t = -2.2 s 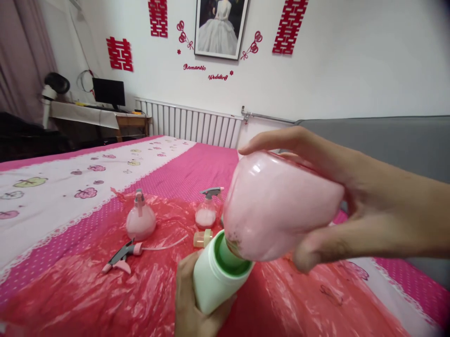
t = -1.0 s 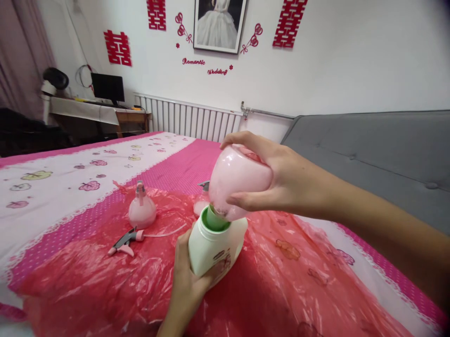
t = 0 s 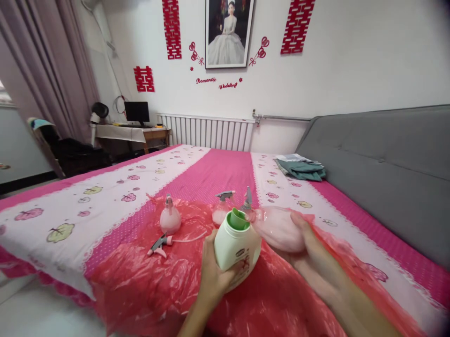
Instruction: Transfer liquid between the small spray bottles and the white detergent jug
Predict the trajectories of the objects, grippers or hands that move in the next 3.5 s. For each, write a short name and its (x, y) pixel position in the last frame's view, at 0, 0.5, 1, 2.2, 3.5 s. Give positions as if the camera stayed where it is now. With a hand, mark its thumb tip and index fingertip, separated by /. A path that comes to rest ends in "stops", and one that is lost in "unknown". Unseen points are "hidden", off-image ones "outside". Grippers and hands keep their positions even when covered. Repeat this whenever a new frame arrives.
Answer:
pink spray bottle body: (280, 229) (286, 252) (335, 269) (306, 294) (232, 276)
white detergent jug: (237, 249) (237, 245) (268, 223) (275, 230) (273, 231)
left hand: (241, 257)/(222, 232) (239, 251)/(219, 231) (270, 230)/(247, 204) (278, 245)/(257, 207) (167, 241)/(162, 243)
right hand: (290, 210)/(275, 210) (302, 246)/(276, 243) (364, 276)/(322, 260) (309, 303)/(303, 282) (224, 285)/(241, 262)

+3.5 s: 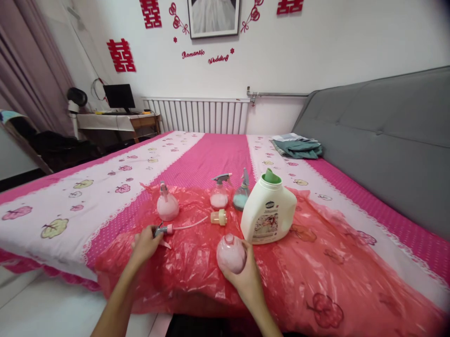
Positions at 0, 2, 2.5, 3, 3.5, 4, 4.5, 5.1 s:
pink spray bottle body: (231, 255) (241, 274) (237, 256) (235, 257) (238, 252) (239, 251) (240, 252) (244, 256)
grey and pink spray head with tube: (161, 230) hidden hidden (158, 223) (197, 222) (202, 222) (204, 223) (209, 223)
right hand: (224, 263)/(239, 241) (227, 283)/(252, 246) (229, 265)/(246, 242) (231, 266)/(245, 239) (233, 261)/(251, 239) (236, 258)/(249, 237) (237, 257)/(256, 242) (239, 260)/(259, 246)

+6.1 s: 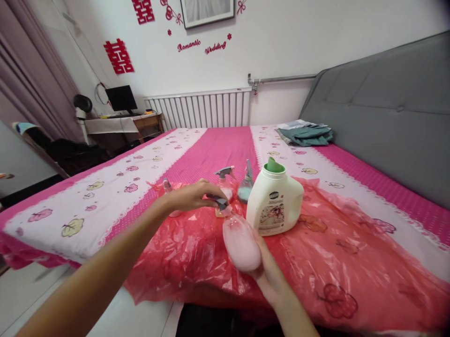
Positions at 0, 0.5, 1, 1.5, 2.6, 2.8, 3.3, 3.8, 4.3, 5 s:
pink spray bottle body: (241, 243) (233, 242) (235, 235) (244, 239) (232, 253) (236, 253) (238, 250) (238, 252) (240, 249) (242, 260)
grey and pink spray head with tube: (220, 202) (222, 200) (219, 192) (219, 195) (221, 193) (223, 196) (216, 198) (216, 203) (209, 194) (210, 200)
left hand: (223, 205)/(230, 207) (222, 201)/(228, 204) (229, 200)/(221, 195) (230, 210)/(221, 183) (223, 212)/(222, 184) (224, 215)/(225, 187) (225, 218)/(224, 190) (225, 221)/(223, 200) (225, 207)/(218, 198) (220, 221)/(222, 191)
right hand: (254, 228)/(244, 227) (250, 241)/(247, 235) (240, 237)/(250, 235) (239, 242)/(259, 238) (251, 238)/(236, 240) (257, 238)/(244, 239) (259, 241)/(258, 239) (259, 242)/(252, 242) (232, 257)/(265, 247) (264, 244)/(233, 261)

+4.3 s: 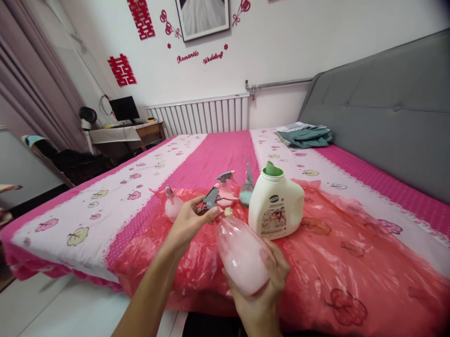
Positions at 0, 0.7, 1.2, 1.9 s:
pink spray bottle body: (242, 254) (245, 265) (243, 243) (244, 269)
left hand: (226, 212)/(219, 204) (221, 226)/(222, 196) (223, 210)/(216, 201) (230, 209)/(231, 222)
right hand: (235, 263)/(266, 251) (266, 249)/(235, 266) (250, 251)/(264, 230) (225, 283)/(271, 261)

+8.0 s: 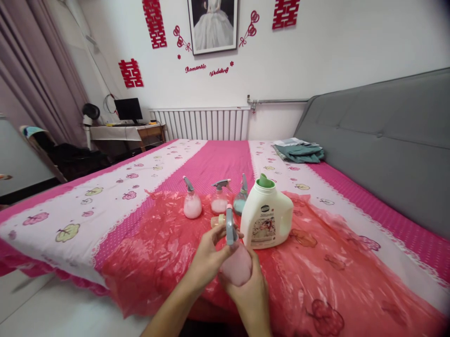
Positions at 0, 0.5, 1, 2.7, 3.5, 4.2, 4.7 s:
pink spray bottle body: (237, 265) (232, 258) (235, 258) (261, 267) (321, 217) (315, 200) (308, 194)
grey and pink spray head with tube: (231, 227) (209, 196) (189, 180) (167, 228) stops
left hand: (244, 244)/(239, 233) (225, 204)/(218, 200) (205, 188)/(200, 186) (209, 233)/(200, 224) (265, 228)/(253, 206) (265, 237)/(251, 212) (262, 235)/(249, 211)
right hand: (223, 269)/(242, 248) (221, 264)/(243, 248) (224, 263)/(247, 249) (245, 267)/(268, 254) (302, 225)/(326, 206) (302, 214)/(316, 185) (305, 209)/(309, 176)

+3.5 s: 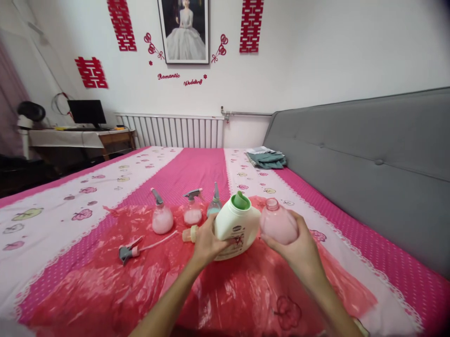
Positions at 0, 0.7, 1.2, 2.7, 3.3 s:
pink spray bottle body: (278, 223) (273, 208) (268, 202) (258, 193) (257, 192)
left hand: (234, 238)/(224, 217) (234, 248)/(221, 224) (231, 247)/(219, 223) stops
right hand: (263, 233)/(282, 212) (263, 222)/(274, 194) (267, 216)/(268, 187) (268, 200)/(252, 177) (268, 199)/(250, 177)

